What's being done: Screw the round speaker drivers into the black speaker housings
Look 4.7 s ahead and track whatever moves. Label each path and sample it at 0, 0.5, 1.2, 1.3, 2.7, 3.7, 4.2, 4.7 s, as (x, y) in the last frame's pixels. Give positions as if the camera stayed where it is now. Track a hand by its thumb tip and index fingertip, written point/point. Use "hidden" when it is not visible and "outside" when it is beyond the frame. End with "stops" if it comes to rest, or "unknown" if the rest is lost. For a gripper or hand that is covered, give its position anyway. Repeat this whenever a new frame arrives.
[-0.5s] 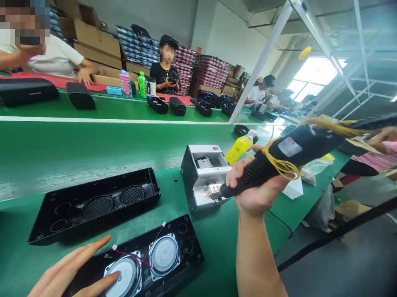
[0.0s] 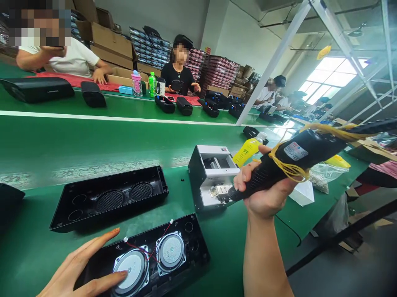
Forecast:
black electric screwdriver with yellow bands: (287, 160) (236, 184) (62, 199) (55, 201) (48, 230) (299, 161) (286, 198) (234, 225)
right hand: (308, 170)/(250, 156) (291, 166)/(229, 140) (58, 224)/(50, 189) (54, 227)/(42, 193) (58, 242)/(23, 239) (312, 172)/(261, 155) (342, 197)/(275, 165) (274, 226)/(228, 196)

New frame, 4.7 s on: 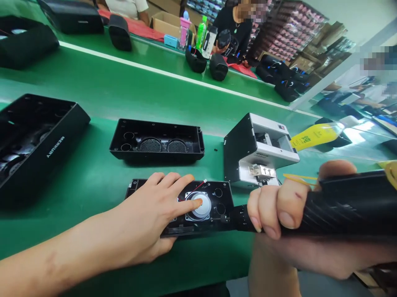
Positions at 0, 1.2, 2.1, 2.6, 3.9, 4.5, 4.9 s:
black electric screwdriver with yellow bands: (341, 206) (308, 204) (347, 227) outside hidden (244, 217) (236, 246)
left hand: (169, 230)/(201, 204) (170, 233)/(201, 206) (172, 233)/(201, 205) (164, 225)/(203, 206) (176, 237)/(196, 207) stops

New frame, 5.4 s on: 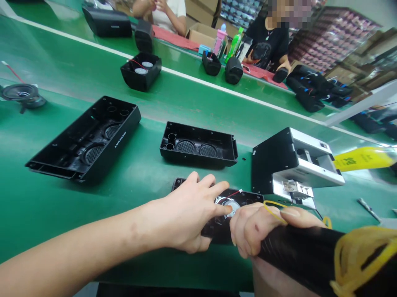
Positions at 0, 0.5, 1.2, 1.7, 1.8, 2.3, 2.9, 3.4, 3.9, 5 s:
black electric screwdriver with yellow bands: outside outside outside hidden hidden (382, 224) (330, 212) (323, 242) (347, 251) outside
left hand: (210, 238)/(228, 212) (202, 226)/(231, 213) (200, 219)/(237, 213) (189, 229)/(216, 198) (185, 229)/(210, 202) (184, 230)/(205, 210) (186, 233)/(204, 210) (188, 236)/(206, 213) (184, 232)/(207, 212) unknown

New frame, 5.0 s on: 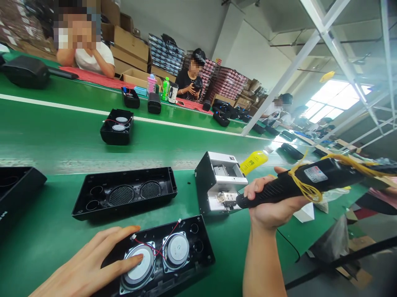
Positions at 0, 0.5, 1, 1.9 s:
black electric screwdriver with yellow bands: (301, 181) (315, 205) (272, 219) (102, 278)
right hand: (329, 198)/(269, 169) (362, 230)/(283, 177) unknown

